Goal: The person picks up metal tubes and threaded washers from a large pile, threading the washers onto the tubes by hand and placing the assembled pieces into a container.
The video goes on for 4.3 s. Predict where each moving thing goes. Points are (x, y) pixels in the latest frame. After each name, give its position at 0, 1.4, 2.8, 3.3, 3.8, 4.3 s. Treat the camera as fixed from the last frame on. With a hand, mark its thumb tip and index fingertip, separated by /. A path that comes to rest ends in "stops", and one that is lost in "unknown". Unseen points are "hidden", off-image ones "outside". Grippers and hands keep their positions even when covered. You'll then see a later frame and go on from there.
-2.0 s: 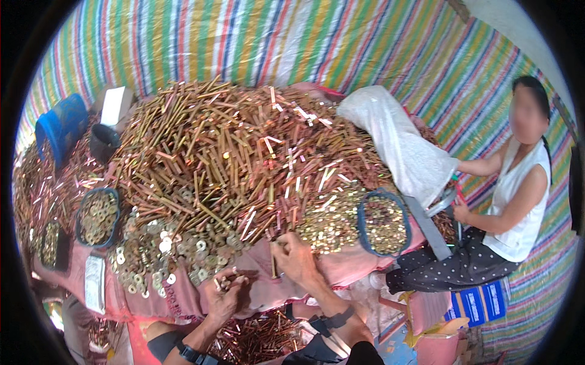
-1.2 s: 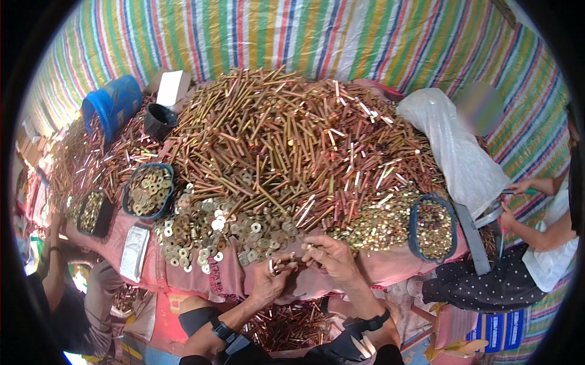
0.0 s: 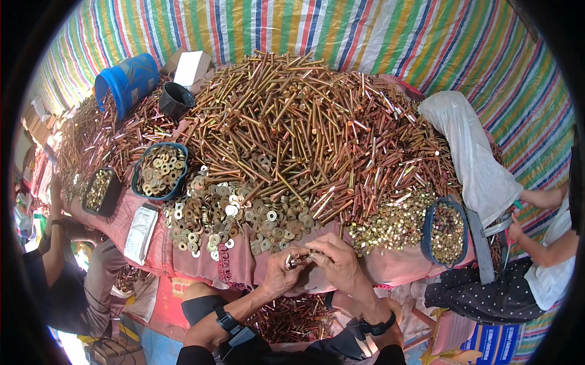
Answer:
bunch of short metal tubes: (292, 261) (284, 258) stops
long brass bolt: (307, 258) (324, 278) hidden hidden hidden hidden
long brass bolt: hidden hidden (340, 244) (302, 259) (296, 253) (299, 254)
right hand: (313, 257)/(311, 245) (325, 255)/(328, 247) (332, 243)/(342, 247) (306, 265)/(312, 260) (326, 232)/(328, 230) (311, 225)/(316, 220)

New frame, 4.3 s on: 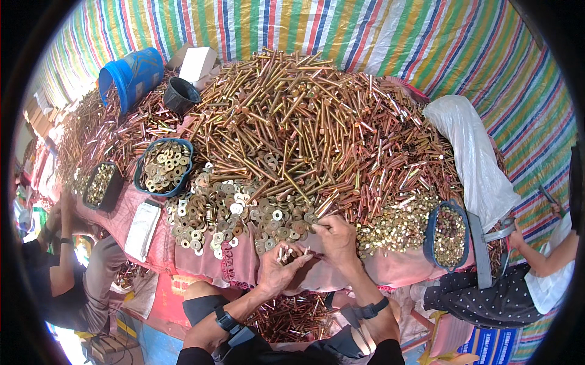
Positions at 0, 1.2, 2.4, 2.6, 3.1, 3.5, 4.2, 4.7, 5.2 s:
copper-coloured metal tube: hidden hidden (344, 216) (333, 243) (318, 245) hidden hidden hidden hidden
right hand: (316, 226)/(321, 220) (332, 214)/(342, 210) (358, 223)/(357, 219) (345, 232)/(345, 231) (326, 233)/(327, 222) (308, 245)/(310, 225) (348, 230)/(354, 228) (343, 230)/(350, 228) (345, 235)/(347, 237)

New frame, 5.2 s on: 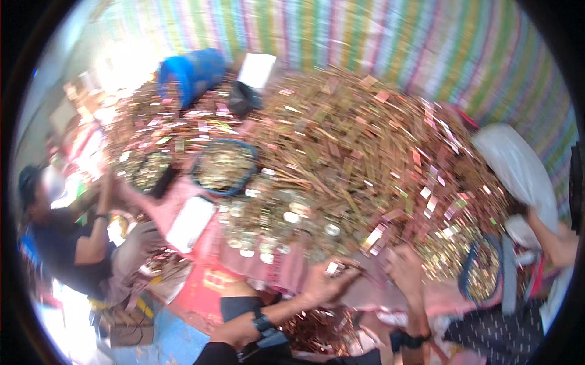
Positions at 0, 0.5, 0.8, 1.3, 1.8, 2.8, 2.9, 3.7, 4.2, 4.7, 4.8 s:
bunch of short metal tubes: (335, 268) (350, 268) (348, 267) (335, 270) (335, 272) (334, 274) stops
left hand: (355, 271)/(353, 264) (362, 270)/(364, 261) (361, 269)/(360, 257) (353, 271)/(354, 265) (351, 276)/(352, 270) (349, 280)/(351, 275) (349, 280)/(351, 275) (342, 279)/(349, 267) (345, 279)/(348, 269) (347, 280)/(349, 271) (348, 280)/(348, 266)
right hand: (389, 256)/(390, 258) (375, 259)/(370, 255) (373, 255)/(374, 247) (366, 267)/(367, 254) (357, 271)/(359, 262) (351, 278)/(361, 272) (352, 277)/(361, 271) (360, 256)/(364, 247) (366, 262)/(363, 263) (370, 252)/(382, 242) (374, 245)/(392, 230)

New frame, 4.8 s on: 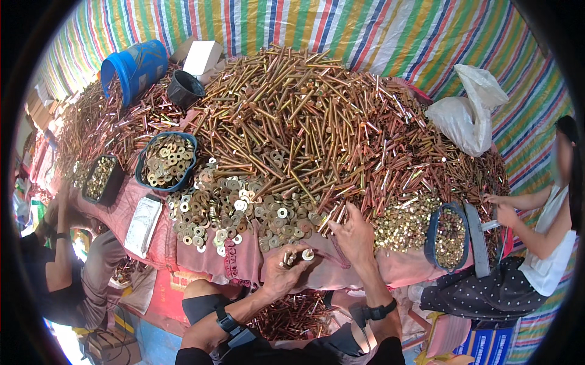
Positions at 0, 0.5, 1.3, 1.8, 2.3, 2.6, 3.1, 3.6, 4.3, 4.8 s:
copper-coloured metal tube: (326, 221) (328, 221) (320, 242) hidden hidden hidden hidden hidden hidden hidden
small brass nut: hidden hidden hidden hidden hidden hidden (328, 239) (315, 255) stops
right hand: (331, 224)/(348, 207) (319, 228)/(336, 207) (328, 233)/(338, 224) (309, 255)/(312, 250) (352, 228)/(354, 221) (350, 224)/(353, 219) (334, 241)/(328, 230) (315, 260)/(311, 247) (311, 262)/(313, 250) (306, 264)/(315, 253)

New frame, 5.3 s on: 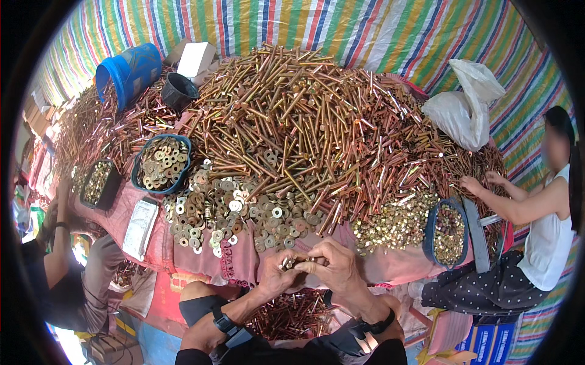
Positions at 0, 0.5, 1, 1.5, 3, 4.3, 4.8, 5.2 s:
bunch of short metal tubes: (287, 263) (280, 257) (285, 262) (275, 254) (279, 256) stops
long brass bolt: (308, 260) (315, 279) hidden hidden hidden hidden hidden hidden
long brass bolt: hidden hidden (358, 179) (290, 246) (298, 250) stops
left hand: (301, 265)/(305, 259) (300, 259)/(300, 256) (298, 260)/(304, 252) (289, 246)/(295, 243) (301, 254)/(298, 253) (301, 255)/(297, 251) (302, 256)/(299, 251) (300, 255)/(294, 250)
right hand: (299, 268)/(308, 255) (316, 265)/(322, 261) (358, 192)/(364, 183) (305, 262)/(305, 257) (308, 239)/(308, 246) (322, 225)/(332, 215) (305, 241)/(317, 230) (334, 232)/(338, 227)

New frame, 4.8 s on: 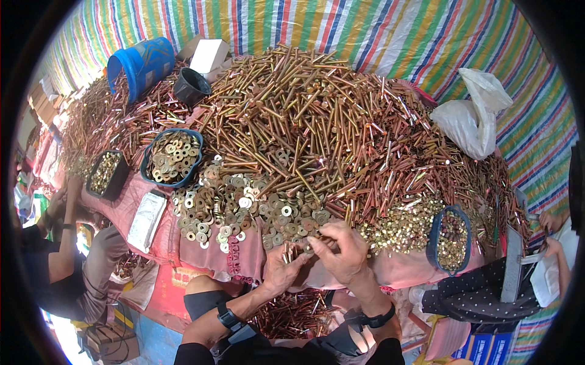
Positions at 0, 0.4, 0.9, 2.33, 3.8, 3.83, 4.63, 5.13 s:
right hand: (313, 240)/(326, 229) (342, 233)/(345, 228) (363, 235)/(367, 232) (355, 237)/(362, 237) (314, 256)/(314, 251) (314, 256)/(314, 251) (308, 257)/(315, 248) (302, 263)/(312, 247)

